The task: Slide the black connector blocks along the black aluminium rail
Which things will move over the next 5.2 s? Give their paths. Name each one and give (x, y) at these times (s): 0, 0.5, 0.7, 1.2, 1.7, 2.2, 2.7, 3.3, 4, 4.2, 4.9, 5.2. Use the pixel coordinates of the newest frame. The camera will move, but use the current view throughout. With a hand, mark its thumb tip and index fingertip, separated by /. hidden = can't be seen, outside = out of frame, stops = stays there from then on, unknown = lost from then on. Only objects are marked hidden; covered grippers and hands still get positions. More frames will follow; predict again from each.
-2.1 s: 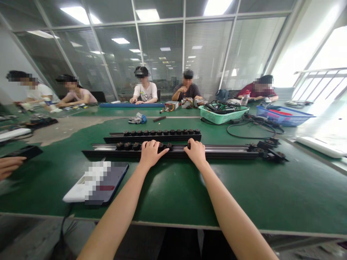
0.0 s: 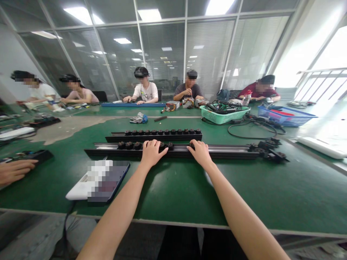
black connector block: (192, 146) (194, 146) (194, 146) (195, 146) (196, 146) (196, 146) (197, 146) (198, 145) (199, 145) (199, 145) (202, 145) (203, 146)
right hand: (189, 147)/(190, 145) (191, 147)/(192, 145) (191, 147)/(192, 145) (193, 147)/(193, 145) (193, 146)/(194, 144) (194, 146)/(195, 145) (195, 147)/(196, 145) (195, 146)/(197, 145) (197, 147)/(198, 145) (197, 147)/(198, 145) (199, 146)/(200, 145) (200, 146)/(202, 145)

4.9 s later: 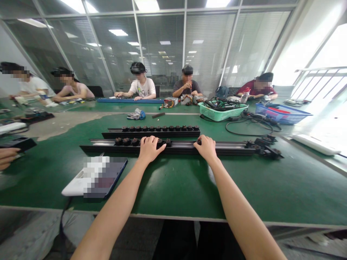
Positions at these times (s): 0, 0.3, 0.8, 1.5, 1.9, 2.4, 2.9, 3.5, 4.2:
black connector block: (200, 142) (201, 142) (202, 142) (204, 142) (205, 142) (206, 142) (207, 142) stops
right hand: (197, 143)/(198, 141) (198, 143)/(199, 141) (199, 143)/(200, 141) (200, 143)/(202, 141) (201, 143)/(204, 141) (202, 142)/(205, 141) (203, 142)/(205, 141) stops

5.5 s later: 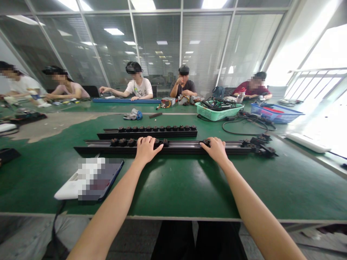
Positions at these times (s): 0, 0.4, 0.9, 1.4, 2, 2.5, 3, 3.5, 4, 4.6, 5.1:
black connector block: (207, 143) (209, 143) (210, 144) (211, 144) (213, 144) (213, 143) (214, 143) (215, 143) (215, 143) (218, 143) (219, 143)
right hand: (203, 143)/(207, 141) (204, 143)/(207, 143) (207, 142)/(209, 144) (208, 143)/(210, 142) (210, 142)/(211, 142) (209, 143)/(212, 143) (211, 143)/(213, 143) (211, 144)/(214, 141) (212, 143)/(214, 141) (214, 143)/(217, 141) (217, 144)/(218, 141)

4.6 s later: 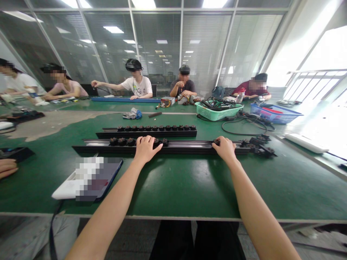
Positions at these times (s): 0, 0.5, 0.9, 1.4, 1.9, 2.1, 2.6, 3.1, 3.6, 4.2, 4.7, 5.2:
black connector block: (217, 143) (219, 143) (220, 142) (222, 143) (222, 143) (222, 142) (223, 143) (225, 143) (225, 144) (228, 143) (230, 143) (231, 143)
right hand: (214, 143)/(216, 141) (216, 144)/(218, 141) (217, 144)/(218, 141) (219, 144)/(222, 141) (218, 144)/(220, 142) (218, 144)/(220, 142) (218, 144)/(221, 142) (221, 143)/(223, 142) (221, 143)/(223, 142) (224, 143)/(226, 142) (225, 142)/(227, 142) (227, 142)/(228, 142)

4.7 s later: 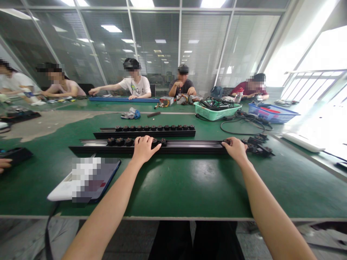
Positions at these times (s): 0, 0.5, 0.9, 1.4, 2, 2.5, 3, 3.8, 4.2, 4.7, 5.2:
black connector block: (228, 143) (230, 143) (231, 143) (232, 143) (233, 143) (234, 143) (235, 143) (237, 143) (238, 143) stops
right hand: (223, 142)/(225, 141) (225, 142)/(227, 142) (226, 142)/(227, 142) (228, 142)/(229, 142) (229, 142)/(230, 141) (229, 142)/(231, 142) (230, 143)/(232, 141) (232, 142)/(234, 141) (233, 142)/(235, 142) (234, 142)/(236, 141) (236, 142)/(238, 141)

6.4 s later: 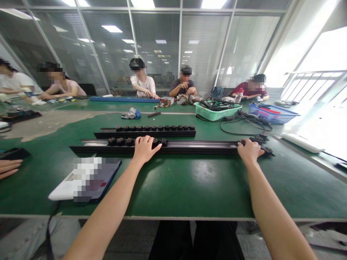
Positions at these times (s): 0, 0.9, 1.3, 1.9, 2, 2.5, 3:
black connector block: (243, 143) (246, 143) (247, 144) (248, 144) (248, 144) (250, 144) (252, 144)
right hand: (240, 143)/(242, 142) (241, 143)/(245, 142) (242, 143)/(249, 144) (243, 144)/(251, 145) (243, 144)/(251, 145) (245, 144)/(253, 145) (248, 144)/(258, 145)

